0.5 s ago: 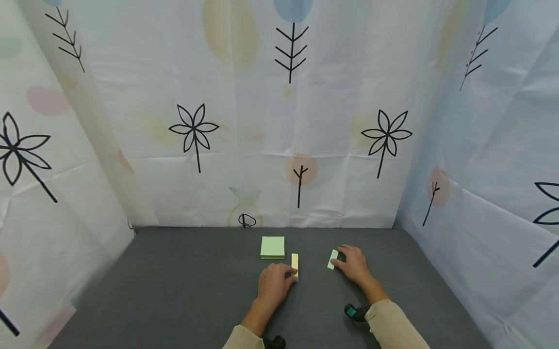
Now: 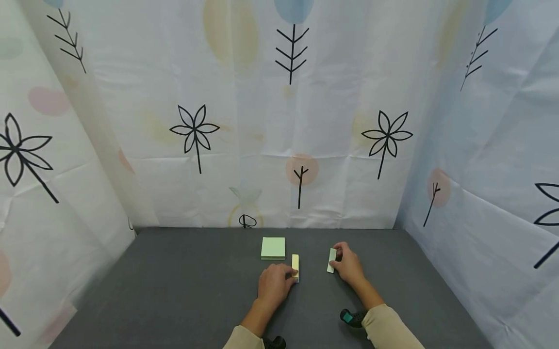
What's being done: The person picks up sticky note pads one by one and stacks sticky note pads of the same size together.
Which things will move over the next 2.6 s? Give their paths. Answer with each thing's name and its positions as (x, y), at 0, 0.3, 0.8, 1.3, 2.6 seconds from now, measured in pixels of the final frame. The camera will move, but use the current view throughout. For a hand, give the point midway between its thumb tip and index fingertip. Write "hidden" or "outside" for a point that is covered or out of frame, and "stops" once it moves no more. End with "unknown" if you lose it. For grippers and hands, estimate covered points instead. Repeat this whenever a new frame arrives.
narrow pale green sticky note pad: (332, 261) (325, 256) (305, 249) (297, 255) (296, 265)
right hand: (332, 257) (324, 251) (305, 246) (296, 251) (294, 258)

